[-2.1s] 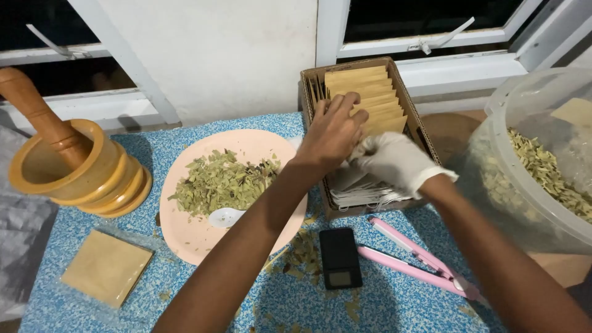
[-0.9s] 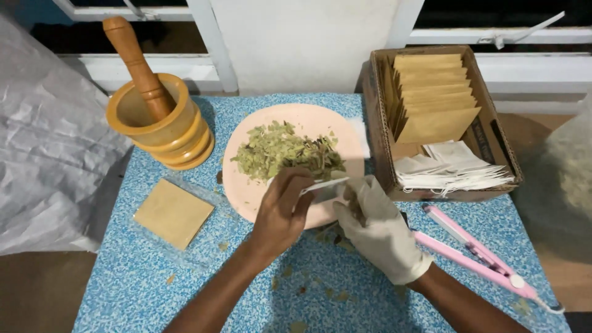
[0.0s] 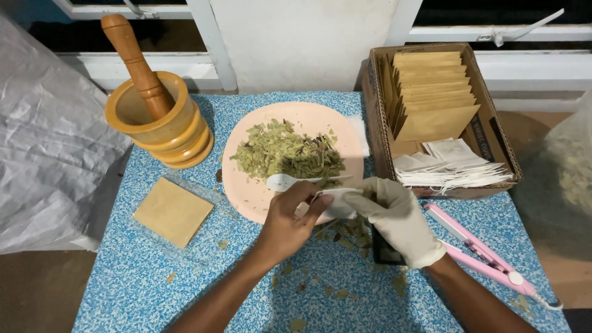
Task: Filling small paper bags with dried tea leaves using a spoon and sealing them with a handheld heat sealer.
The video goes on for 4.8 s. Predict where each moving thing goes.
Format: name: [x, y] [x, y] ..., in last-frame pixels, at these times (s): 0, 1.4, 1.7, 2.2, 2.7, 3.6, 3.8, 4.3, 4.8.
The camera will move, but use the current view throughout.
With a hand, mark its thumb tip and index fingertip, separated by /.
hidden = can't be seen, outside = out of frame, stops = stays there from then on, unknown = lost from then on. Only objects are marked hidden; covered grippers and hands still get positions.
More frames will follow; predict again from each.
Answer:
small white paper tea bag: [338, 203] [337, 205] [338, 212] [343, 216] [341, 211] [352, 205] [350, 213] [348, 216] [346, 216]
left hand: [329, 197]/[326, 200] [333, 202]/[333, 195] [332, 203]/[333, 195] [328, 196]/[335, 192] [330, 196]/[337, 190] [319, 200]/[322, 204] [314, 186]/[317, 182] [342, 215]/[336, 183] [338, 213]/[333, 201]
right hand: [346, 199]/[343, 196] [338, 205]/[341, 183] [341, 205]/[335, 189] [344, 207]/[336, 198] [349, 202]/[346, 188] [356, 196]/[362, 194] [346, 198]/[353, 195] [343, 208]/[346, 202] [342, 206]/[343, 196]

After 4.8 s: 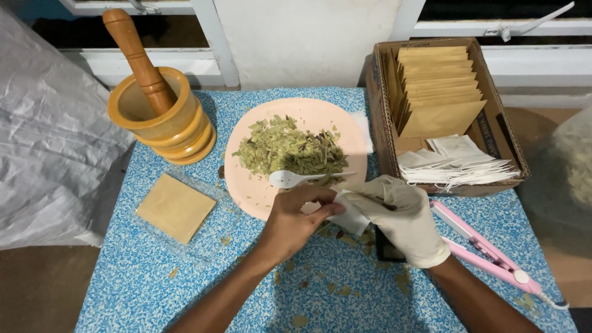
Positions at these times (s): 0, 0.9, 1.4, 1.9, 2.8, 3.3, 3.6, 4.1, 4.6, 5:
small white paper tea bag: [349, 213] [347, 204] [349, 201] [349, 194] [351, 196] [352, 197] [354, 198] [349, 196] stops
pink handheld heat sealer: [481, 252] [481, 252] [481, 252] [481, 252] [461, 242] [469, 240] [464, 238] [382, 200] [367, 197] [372, 202]
left hand: [341, 209]/[336, 197] [335, 202]/[333, 197] [337, 203]/[337, 200] [333, 202]/[333, 189] [334, 202]/[334, 190] [335, 201]/[335, 192] [338, 204]/[334, 197] [336, 201]/[338, 193] [331, 200]/[335, 189] [331, 203]/[335, 200]
right hand: [345, 202]/[347, 192] [352, 194]/[351, 181] [356, 189]/[351, 181] [396, 209]/[398, 183] [434, 253]/[458, 206] [476, 220]/[463, 204] [436, 245]/[443, 198] [364, 219]/[391, 187] [345, 212]/[354, 183] [352, 221]/[369, 197]

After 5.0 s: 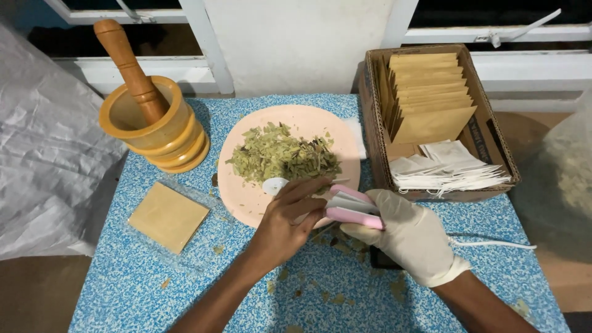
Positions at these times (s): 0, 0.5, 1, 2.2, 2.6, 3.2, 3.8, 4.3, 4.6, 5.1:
small white paper tea bag: [339, 203] [330, 216] [330, 217] [333, 218] stops
left hand: [324, 209]/[328, 207] [325, 211]/[330, 208] [328, 214]/[333, 205] [329, 216]/[334, 206] [329, 216]/[332, 207] [329, 216]/[334, 203] [331, 220]/[335, 208] [332, 214]/[333, 212] stops
right hand: [345, 227]/[362, 203] [349, 226]/[369, 212] [347, 225]/[375, 214] [348, 226]/[375, 213] [348, 225]/[373, 210] [350, 224]/[377, 216] [349, 226]/[384, 218] [350, 216]/[376, 216] [352, 217]/[379, 215] [352, 221]/[378, 217]

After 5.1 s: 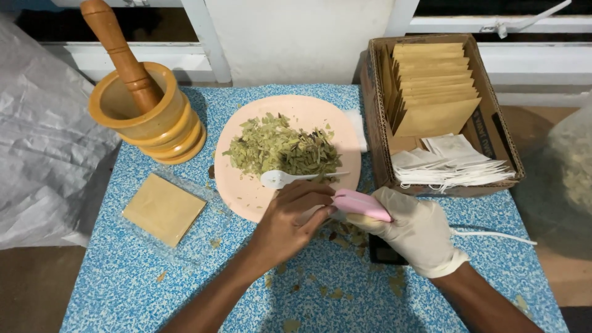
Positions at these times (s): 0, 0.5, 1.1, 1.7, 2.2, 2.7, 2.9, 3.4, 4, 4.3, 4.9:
right hand: [352, 216]/[379, 213] [354, 220]/[388, 217] [355, 222]/[381, 214] [354, 222]/[385, 215] [354, 223]/[386, 220] [357, 218]/[388, 211] [357, 219]/[391, 214] [359, 220]/[386, 208] stops

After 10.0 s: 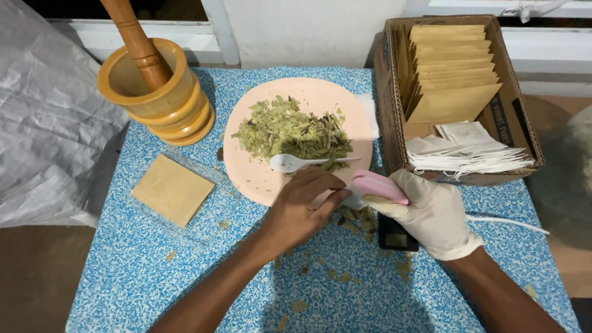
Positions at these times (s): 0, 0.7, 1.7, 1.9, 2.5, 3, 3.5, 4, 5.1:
left hand: [343, 191]/[346, 190] [345, 190]/[346, 189] [345, 191]/[346, 190] [345, 190]/[345, 190] [343, 191]/[345, 190] [344, 190]/[343, 190] [348, 196]/[345, 173] [350, 193]/[348, 190] [345, 192]/[347, 186]

